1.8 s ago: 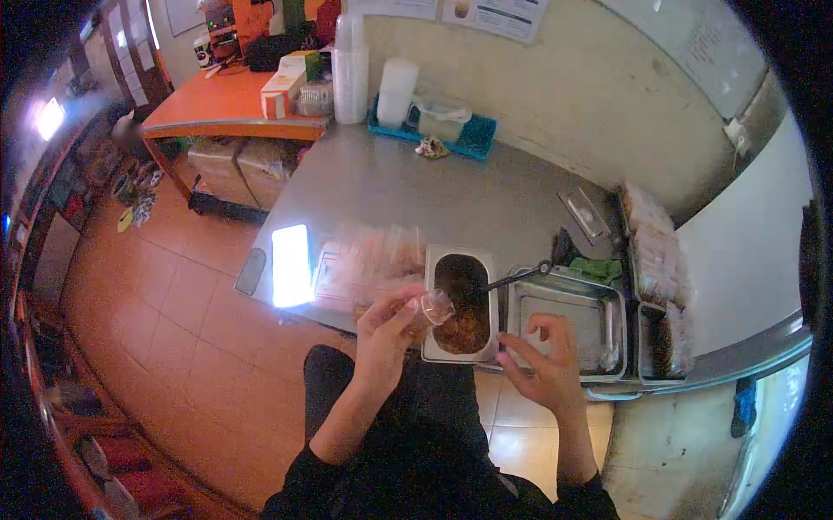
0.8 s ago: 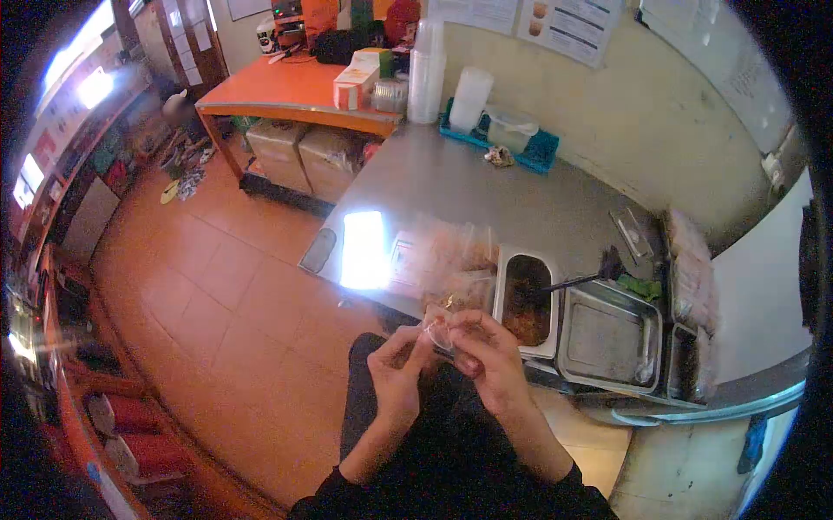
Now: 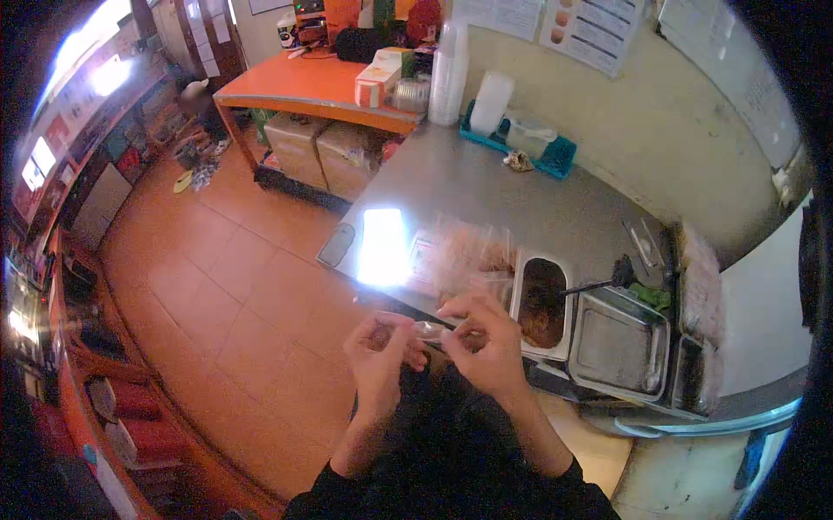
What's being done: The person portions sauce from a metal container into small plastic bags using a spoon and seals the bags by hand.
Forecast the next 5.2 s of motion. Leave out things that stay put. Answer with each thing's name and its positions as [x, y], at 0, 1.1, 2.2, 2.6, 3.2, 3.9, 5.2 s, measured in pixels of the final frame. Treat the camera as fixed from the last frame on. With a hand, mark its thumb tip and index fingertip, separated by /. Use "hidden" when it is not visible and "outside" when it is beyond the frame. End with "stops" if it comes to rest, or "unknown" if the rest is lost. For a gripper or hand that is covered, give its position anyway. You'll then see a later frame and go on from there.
small clear plastic bag: [428, 337] [456, 352] [465, 341] [460, 344] [457, 350] [474, 358] [497, 210]
left hand: [407, 325]/[407, 322] [464, 365]/[461, 359] [457, 331]/[457, 327] [454, 336]/[454, 337] [443, 326]/[445, 328] [469, 336]/[469, 340] [488, 212]/[485, 205]
right hand: [448, 333]/[450, 313] [470, 317]/[474, 319] [474, 340]/[483, 337] [461, 342]/[471, 343] [483, 345]/[486, 332] [483, 349]/[478, 325] [636, 338]/[635, 349]

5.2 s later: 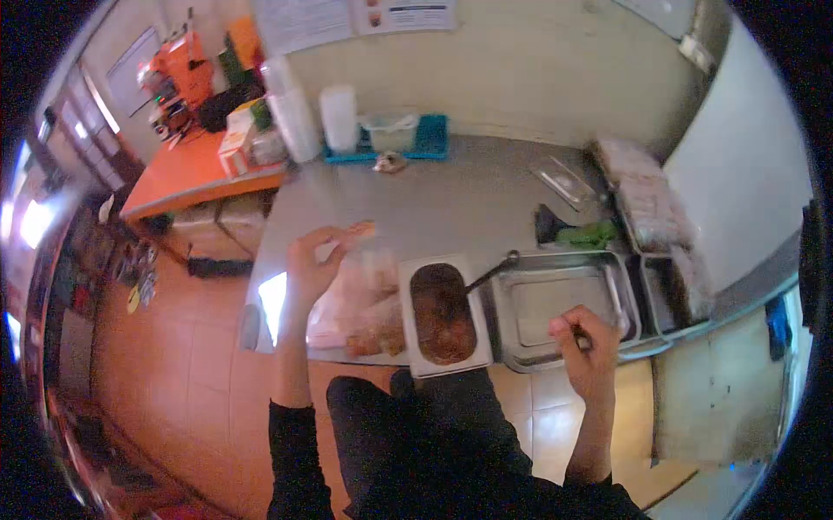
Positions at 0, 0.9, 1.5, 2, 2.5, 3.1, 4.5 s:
black long-handled spoon: [478, 282] [478, 282] [478, 282] [478, 282] [502, 320] [508, 318] [500, 313]
small clear plastic bag: [357, 239] [363, 262] stops
small clear plastic bag: hidden [600, 329] [532, 343] [364, 374] [382, 387] [397, 397] [401, 404]
left hand: [347, 248]/[342, 241] [368, 330]/[371, 325] [479, 386]/[444, 317] [349, 363]/[344, 332] [375, 376]/[369, 351] [394, 390]/[388, 364] [405, 402]/[398, 374]
right hand: [553, 321]/[559, 331] [612, 319]/[619, 326] [559, 343]/[564, 348] [488, 289]/[489, 275] [531, 315]/[517, 319] [548, 307]/[529, 310] [531, 294]/[512, 303]

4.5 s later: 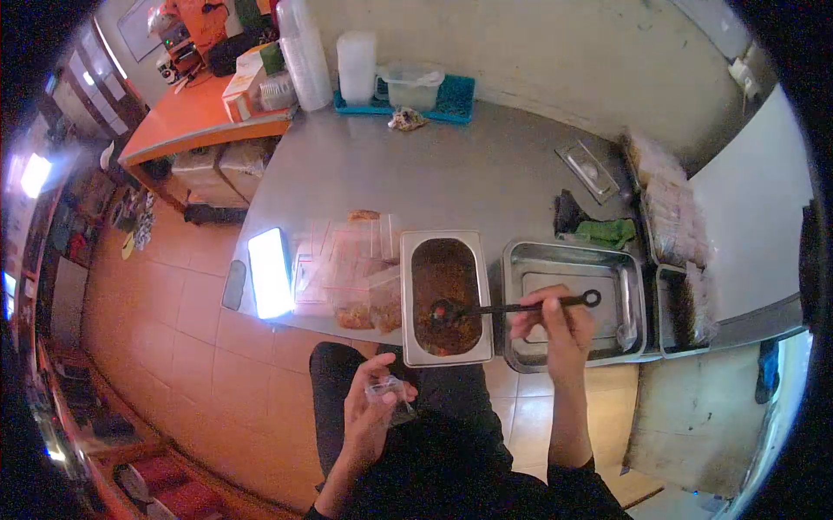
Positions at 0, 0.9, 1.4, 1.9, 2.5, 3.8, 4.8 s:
black long-handled spoon: [513, 308] [512, 316] [513, 323] [510, 318] [496, 294] [476, 256] [471, 266]
small clear plastic bag: [389, 395] [385, 388] [386, 389] [383, 385] [381, 380] [376, 378] [389, 385]
left hand: [394, 395]/[389, 360] [380, 389]/[375, 363] [379, 387]/[377, 365] [376, 381]/[373, 363] [375, 377]/[374, 362] [369, 374]/[372, 359] [379, 378]/[383, 364]
right hand: [553, 295]/[529, 301] [540, 311]/[519, 313] [534, 317]/[518, 318] [552, 306]/[527, 309] [525, 274]/[508, 287] [486, 234]/[479, 260] [471, 257]/[474, 276]

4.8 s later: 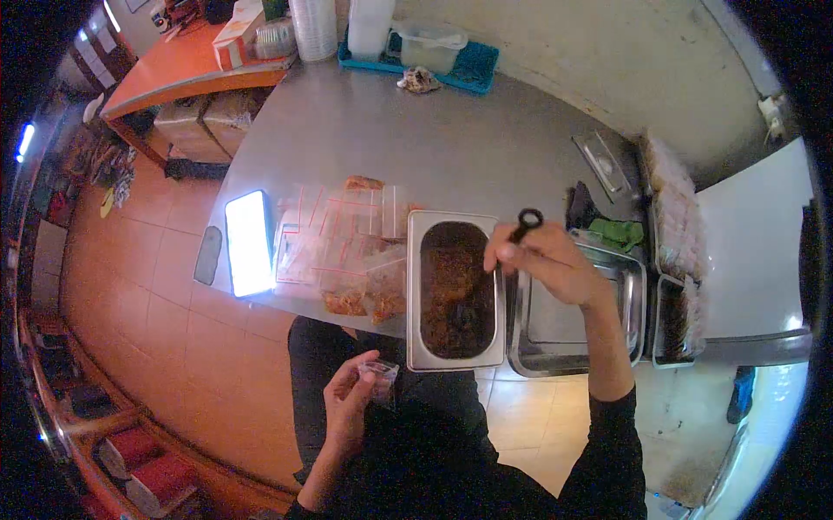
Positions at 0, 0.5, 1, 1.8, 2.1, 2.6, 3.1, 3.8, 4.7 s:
black long-handled spoon: [495, 263] [493, 256] [501, 252] [474, 331] [488, 324] [506, 327] [511, 314] [516, 308] [541, 288]
small clear plastic bag: [380, 381] [381, 385] [378, 388] [386, 397] [407, 409] [418, 400] [426, 399] [387, 393] [368, 299]
left hand: [371, 373]/[374, 355] [371, 378]/[373, 361] [366, 383]/[369, 364] [362, 399]/[374, 364] [384, 417]/[394, 382] [403, 409]/[410, 374] [411, 406]/[413, 373] [366, 401]/[379, 369] [366, 298]/[360, 267]
right hand: [501, 255]/[496, 274] [508, 245]/[498, 256] [516, 243]/[504, 251] [479, 345]/[463, 315] [480, 342]/[485, 320] [499, 335]/[504, 337] [516, 300]/[499, 325] [569, 288]/[546, 299] [609, 276]/[585, 280]

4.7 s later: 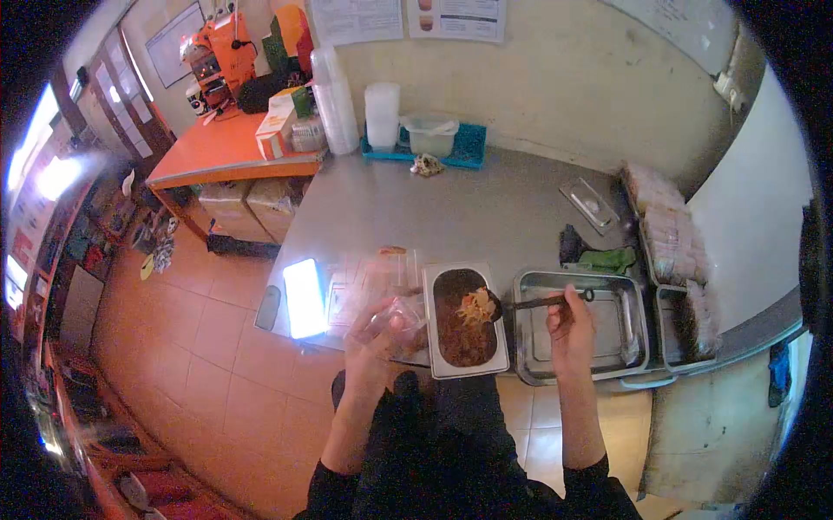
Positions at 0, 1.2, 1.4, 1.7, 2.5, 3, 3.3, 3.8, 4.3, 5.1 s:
black long-handled spoon: [526, 304] [520, 300] [498, 296] [491, 298] [517, 340] [521, 360] [523, 366] [521, 316] [493, 309] [493, 309]
small clear plastic bag: [398, 321] [452, 326] [455, 325] [452, 322] [446, 316] [446, 316] [445, 317] [420, 327] [437, 343] [403, 359]
left hand: [397, 317]/[392, 301] [459, 327]/[452, 303] [458, 327]/[450, 302] [451, 326]/[443, 300] [440, 322]/[434, 297] [441, 322]/[431, 296] [444, 323]/[435, 298] [392, 330]/[396, 314] [414, 358]/[406, 348] [385, 375]/[387, 363]
right hand: [577, 284]/[559, 292] [534, 283]/[532, 287] [496, 311]/[503, 293] [470, 322]/[493, 311] [488, 399]/[509, 355] [499, 428]/[505, 395] [493, 428]/[496, 402] [551, 292]/[531, 308] [446, 363]/[442, 363] [411, 370]/[412, 362]

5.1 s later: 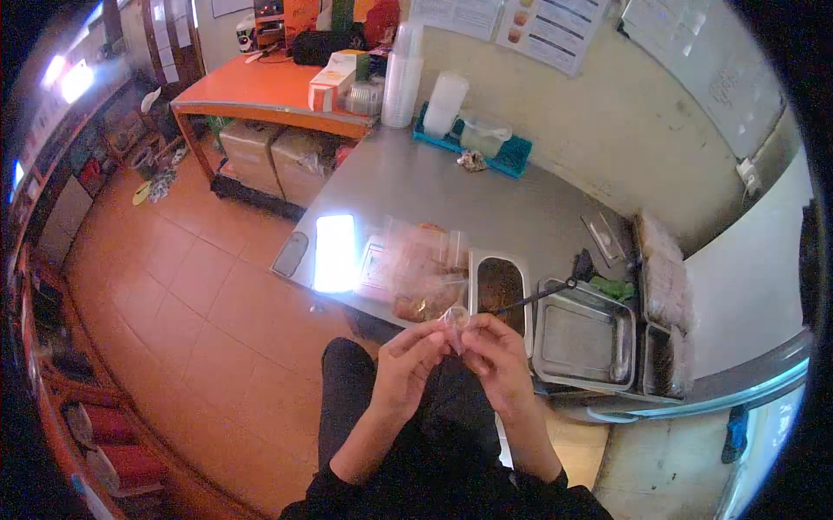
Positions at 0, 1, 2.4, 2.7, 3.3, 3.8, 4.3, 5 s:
small clear plastic bag: [454, 326] [411, 360] [424, 365] [411, 366] [412, 259] [436, 238] stops
small clear plastic bag: hidden hidden hidden hidden hidden hidden [634, 362] [532, 349]
left hand: [443, 336]/[443, 327] [394, 336]/[391, 336] [420, 354]/[419, 353] [412, 355]/[411, 359] [425, 266]/[420, 264] [414, 231]/[415, 223] [433, 302]/[431, 307] [534, 354]/[519, 312]
right hand: [469, 336]/[469, 329] [427, 372]/[432, 351] [430, 364]/[439, 357] [420, 372]/[434, 365] [515, 338]/[519, 339] [635, 349]/[628, 354] [631, 362]/[640, 360] [557, 357]/[559, 347]

